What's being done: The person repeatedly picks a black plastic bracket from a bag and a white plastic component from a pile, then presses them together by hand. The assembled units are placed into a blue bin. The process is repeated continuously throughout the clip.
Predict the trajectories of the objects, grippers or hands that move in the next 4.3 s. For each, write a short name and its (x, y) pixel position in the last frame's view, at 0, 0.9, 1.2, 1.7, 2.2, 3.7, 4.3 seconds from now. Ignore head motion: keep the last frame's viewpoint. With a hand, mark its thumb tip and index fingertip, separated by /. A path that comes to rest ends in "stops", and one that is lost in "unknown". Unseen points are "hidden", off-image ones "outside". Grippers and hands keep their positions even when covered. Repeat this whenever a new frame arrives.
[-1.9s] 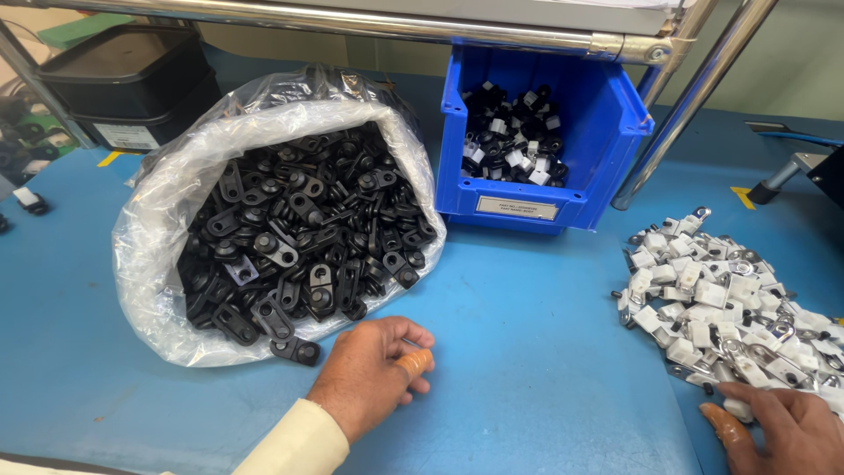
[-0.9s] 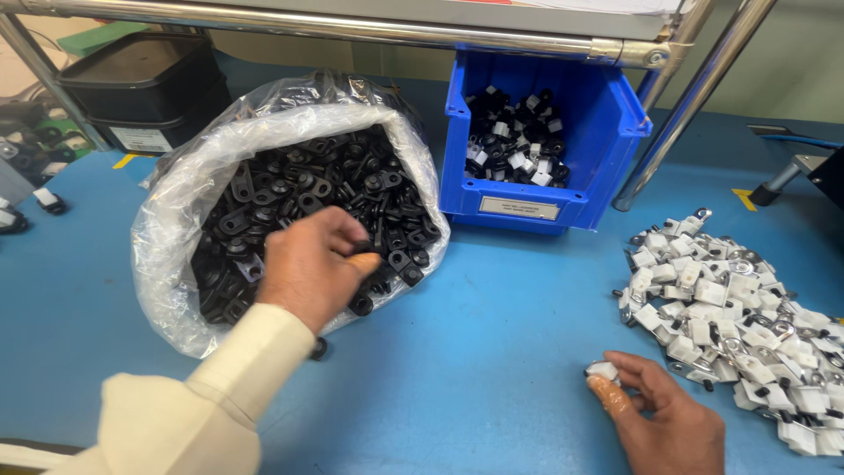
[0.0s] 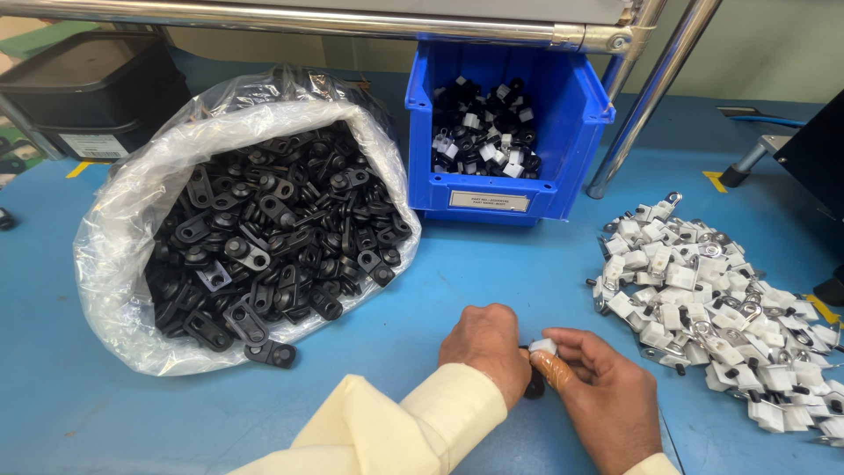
white plastic component with metal tab: (542, 348) (523, 364) (520, 359) (524, 345) (525, 341) (530, 352) (514, 340)
black plastic bracket: (533, 383) (509, 363) (508, 361) (511, 351) (526, 369) (530, 373) (508, 345)
left hand: (525, 358)/(503, 357) (506, 353)/(504, 364) (498, 347)/(501, 360) (512, 379)/(504, 375) (524, 348)/(513, 374) (538, 357)/(527, 379) (524, 351)/(510, 371)
right hand: (540, 360)/(549, 333) (525, 373)/(529, 348) (522, 369)/(517, 341) (528, 355)/(524, 326) (529, 345)/(517, 332) (533, 338)/(530, 348) (513, 319)/(523, 332)

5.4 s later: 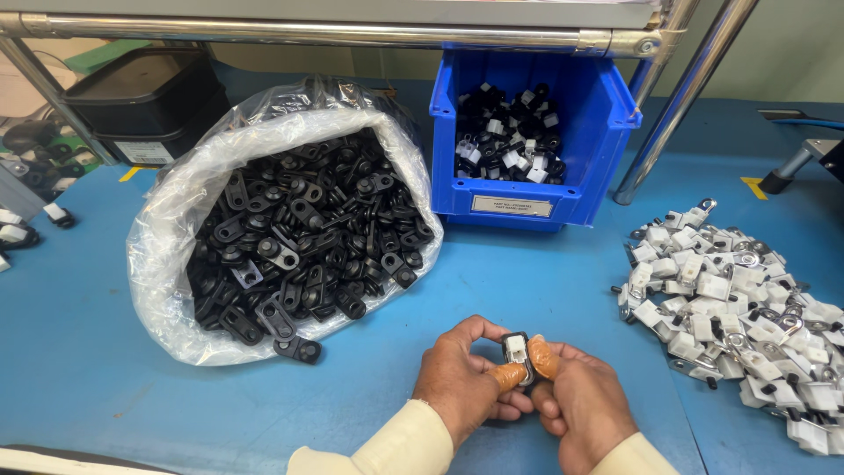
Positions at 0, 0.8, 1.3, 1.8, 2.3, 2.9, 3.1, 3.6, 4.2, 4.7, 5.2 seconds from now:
white plastic component with metal tab: (517, 351) (519, 354) (514, 347) (500, 344) (494, 340) (524, 362) (523, 347) (536, 351) (529, 348) (528, 342) (534, 366)
black plastic bracket: (514, 346) (515, 352) (518, 348) (504, 352) (509, 353) (531, 362) (529, 343) (540, 346) (534, 342) (530, 337) (527, 363)
left hand: (522, 367)/(513, 344) (524, 372)/(513, 347) (522, 366)/(509, 339) (511, 356)/(491, 338) (510, 351)/(487, 343) (523, 365)/(520, 359) (511, 356)/(516, 352) (534, 371)/(528, 357) (527, 360)/(527, 358) (527, 360)/(527, 357) (543, 377)/(525, 369)
right hand: (545, 353)/(532, 352) (558, 346)/(538, 359) (558, 344)/(543, 363) (553, 341)/(527, 362) (538, 347)/(526, 361) (581, 319)/(562, 343) (568, 329)/(555, 351) (567, 330)/(549, 347) (564, 338)/(543, 342) (566, 338)/(537, 351) (548, 336)/(543, 350)

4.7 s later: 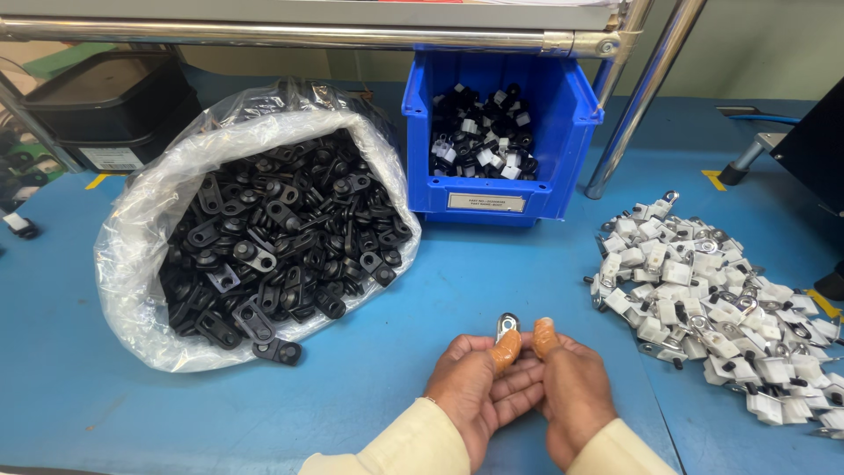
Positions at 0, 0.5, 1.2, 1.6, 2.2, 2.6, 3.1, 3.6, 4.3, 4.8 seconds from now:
white plastic component with metal tab: (506, 330) (513, 353) (510, 340) (515, 339) (505, 330) (507, 329) (496, 336) (478, 151) hidden hidden
black plastic bracket: (508, 325) (506, 350) (513, 335) (509, 344) (505, 321) (507, 325) (487, 341) (475, 157) hidden hidden
left hand: (505, 347)/(505, 344) (521, 362)/(504, 356) (515, 345)/(501, 348) (477, 323)/(493, 343) (498, 334)/(497, 338) (498, 334)/(495, 342) (492, 356)/(483, 342) (441, 353)/(435, 341) (416, 312)/(421, 299) (422, 342)/(421, 336)
right hand: (543, 324)/(516, 338) (526, 323)/(521, 338) (537, 342)/(526, 327) (537, 326)/(527, 328) (517, 336)/(519, 322) (519, 325)/(514, 318) (520, 325)/(507, 332) (517, 164)/(530, 146) (745, 423)/(770, 406) (760, 425)/(788, 408)

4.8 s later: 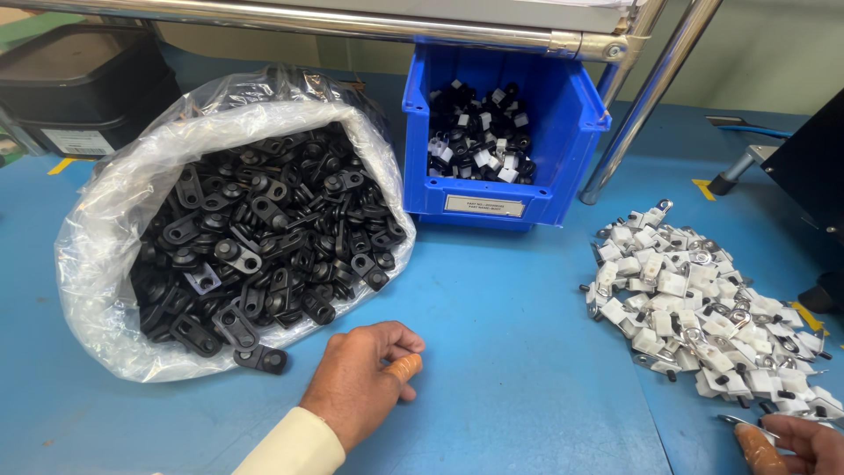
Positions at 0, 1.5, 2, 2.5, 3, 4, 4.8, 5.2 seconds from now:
white plastic component with metal tab: (757, 429) (584, 376) (588, 382) (590, 374) (559, 354) (556, 351) (550, 333) (552, 338)
black plastic bracket: (369, 272) hidden (443, 334) (452, 336) (536, 377) (517, 359) (535, 364) (519, 347)
left hand: (420, 359)/(418, 352) (378, 307)/(402, 281) (441, 349)/(438, 312) (452, 349)/(454, 327) (522, 353)/(509, 357) (507, 351)/(513, 368) (514, 345)/(510, 348) (507, 361)/(508, 362)
right hand: (746, 437)/(773, 420) (566, 383)/(585, 358) (572, 389)/(588, 351) (565, 377)/(587, 353) (547, 361)/(554, 343) (533, 368)/(541, 342) (524, 348)/(529, 324) (534, 341)/(526, 331)

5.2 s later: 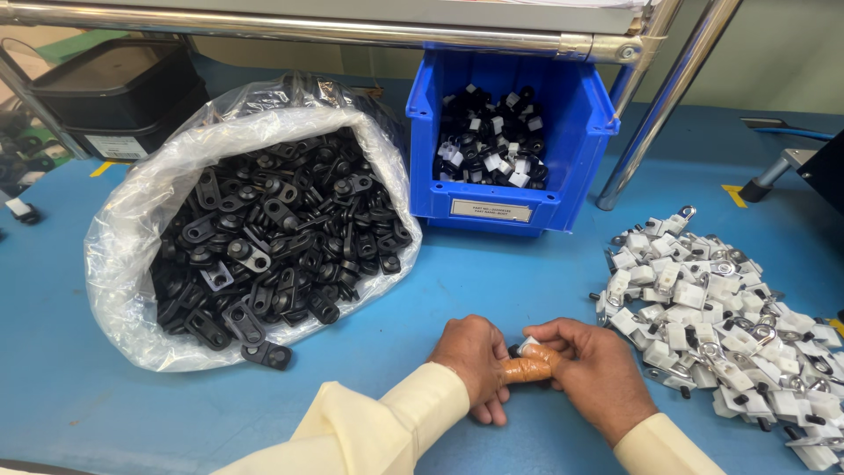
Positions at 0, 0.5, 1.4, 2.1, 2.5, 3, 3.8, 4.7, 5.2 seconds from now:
white plastic component with metal tab: (529, 347) (525, 347) (525, 349) (528, 363) (494, 358) (502, 364) (493, 357) (484, 355) (479, 358)
black plastic bracket: (517, 355) (520, 373) (515, 354) (517, 365) (490, 365) (497, 366) (490, 357) (489, 364) (494, 376)
left hand: (501, 368)/(502, 370) (505, 353)/(507, 371) (528, 363)/(496, 349) (540, 380)/(522, 356) (502, 377)/(488, 348) (505, 382)/(500, 352) (494, 378)/(492, 346) (488, 382)/(475, 350) (489, 379)/(471, 358)
right hand: (532, 350)/(525, 339) (525, 349)/(529, 335) (527, 342)/(528, 354) (524, 339)/(535, 355) (544, 329)/(530, 353) (524, 356)/(518, 382) (515, 360)/(509, 380) (530, 368)/(510, 381) (521, 370)/(505, 399)

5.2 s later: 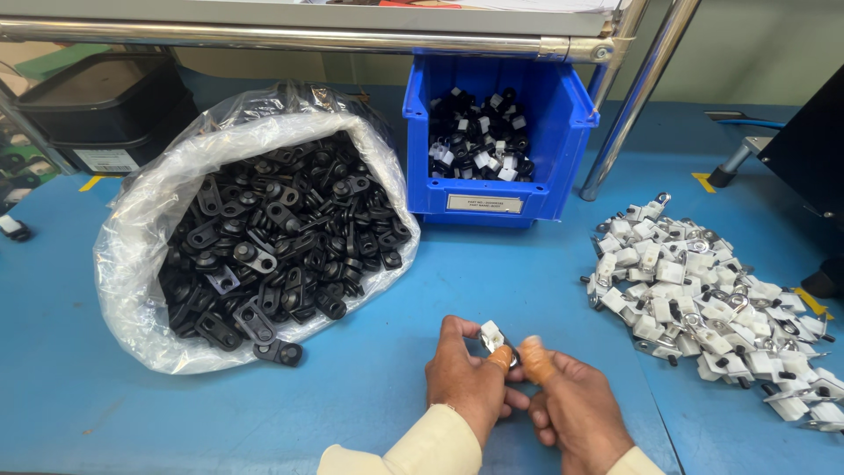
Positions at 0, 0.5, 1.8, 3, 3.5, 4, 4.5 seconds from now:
white plastic component with metal tab: (492, 335) (502, 338) (554, 350) (550, 345) (554, 355) (558, 364) hidden
black plastic bracket: (506, 351) (514, 351) (549, 346) (551, 339) (555, 352) (559, 367) hidden
left hand: (503, 353)/(484, 336) (521, 349)/(493, 339) (553, 356)/(544, 359) (545, 351)/(545, 353) (542, 367)/(539, 364) (544, 368)/(540, 369) (559, 370)/(542, 377)
right hand: (531, 344)/(517, 372) (531, 351)/(523, 364) (572, 332)/(563, 340) (570, 343)/(552, 357) (559, 339)/(553, 347) (592, 333)/(567, 337) (569, 354)/(563, 354)

